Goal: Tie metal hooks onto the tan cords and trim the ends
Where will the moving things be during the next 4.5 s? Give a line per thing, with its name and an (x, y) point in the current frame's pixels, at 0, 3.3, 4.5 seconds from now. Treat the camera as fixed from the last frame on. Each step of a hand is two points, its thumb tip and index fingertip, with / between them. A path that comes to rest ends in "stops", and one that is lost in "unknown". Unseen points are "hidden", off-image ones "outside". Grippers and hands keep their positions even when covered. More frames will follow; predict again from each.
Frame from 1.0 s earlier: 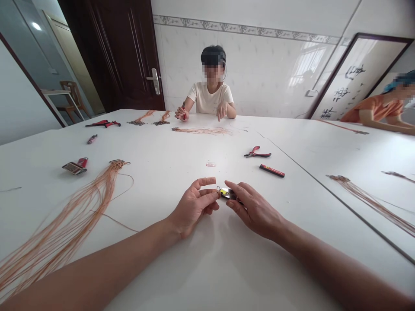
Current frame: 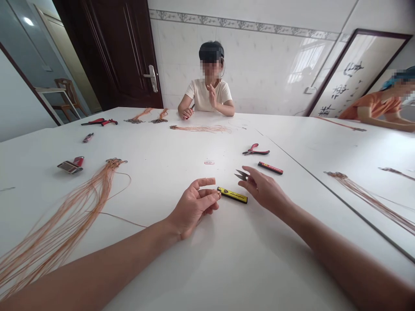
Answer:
pink thread snips: (247, 178) (255, 181) (255, 181)
left hand: (219, 194)/(216, 183) (218, 202)/(215, 192) (216, 191)/(212, 183)
right hand: (241, 182)/(240, 173) (235, 188)/(236, 176) (230, 183)/(231, 205)

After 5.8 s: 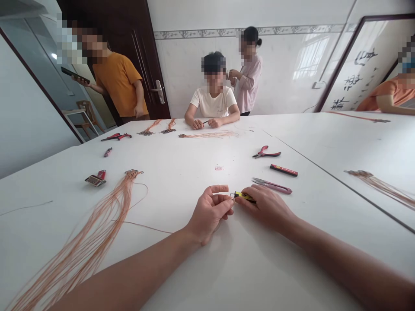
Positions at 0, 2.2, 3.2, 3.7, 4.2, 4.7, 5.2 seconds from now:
yellow lighter: (245, 196) (249, 204) stops
metal hook with tan cord: (232, 196) (267, 213) (248, 217) (125, 171) (132, 175) (137, 175) (137, 175)
left hand: (233, 200)/(228, 190) (248, 216)/(245, 209) (245, 220)/(248, 212) (148, 174)/(152, 167) (134, 175)/(138, 169) (130, 174)/(132, 167) (130, 174)/(134, 166)
right hand: (240, 198)/(246, 204) outside (281, 163)/(279, 163) (254, 188)/(251, 187) (252, 188)/(249, 188) stops

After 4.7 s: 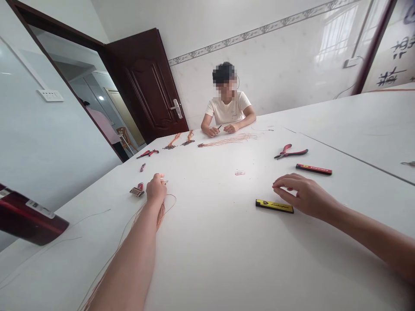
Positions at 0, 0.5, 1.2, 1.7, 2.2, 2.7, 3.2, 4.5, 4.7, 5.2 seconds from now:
metal hook with tan cord: hidden hidden hidden hidden (164, 179) (157, 171) (149, 166) (235, 184) (262, 190) (261, 197)
left hand: (163, 183)/(164, 176) (163, 183)/(165, 176) (166, 184)/(169, 178) (168, 185)/(171, 178) (165, 181)/(165, 174) (156, 173)/(152, 167) (151, 166)/(145, 161) (255, 131)/(246, 106) (266, 194)/(261, 182) (265, 204)/(262, 192)
right hand: (277, 190)/(275, 191) (278, 190)/(275, 193) (277, 195)/(275, 198) (276, 195)/(276, 200) (276, 196)/(277, 201) (277, 196)/(278, 202) (277, 198)/(277, 203) (279, 185)/(275, 186) (280, 177)/(272, 185) (267, 200)/(264, 202)

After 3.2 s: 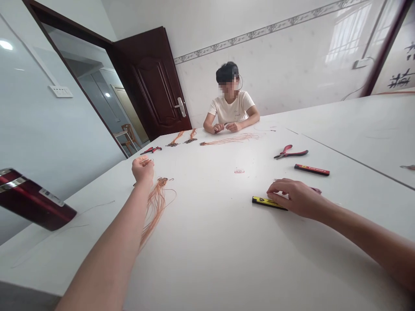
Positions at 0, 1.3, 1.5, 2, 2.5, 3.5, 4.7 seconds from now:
metal hook with tan cord: (151, 162) (231, 180) (255, 186) (256, 193) (256, 193) (256, 196) (251, 191)
left hand: (153, 161)/(148, 157) (245, 129)/(237, 106) (259, 190)/(255, 179) (258, 199)/(256, 189) (254, 194)/(251, 186) (255, 195)/(250, 187) (251, 193)/(247, 187)
right hand: (271, 195)/(271, 200) (273, 182)/(270, 184) (274, 175)/(267, 182) (261, 196)/(258, 198) (264, 193)/(259, 196) (265, 197)/(268, 203) (270, 201)/(272, 200)

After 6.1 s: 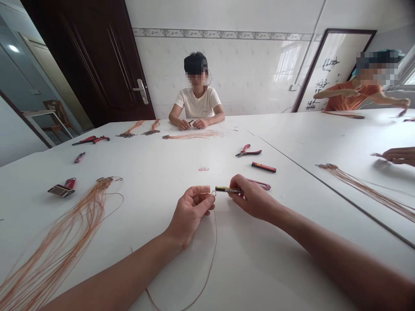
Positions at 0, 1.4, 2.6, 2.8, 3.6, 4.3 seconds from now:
yellow lighter: (229, 190) (225, 200) (232, 202) (232, 202) (232, 202) hidden
pink thread snips: (257, 183) (257, 183) (249, 181) (249, 181) (229, 188) (261, 195)
right hand: (234, 194)/(234, 193) (223, 194)/(233, 210) (246, 182)/(248, 185) (249, 182)/(252, 185) (228, 189)/(226, 189) (222, 195)/(221, 198)

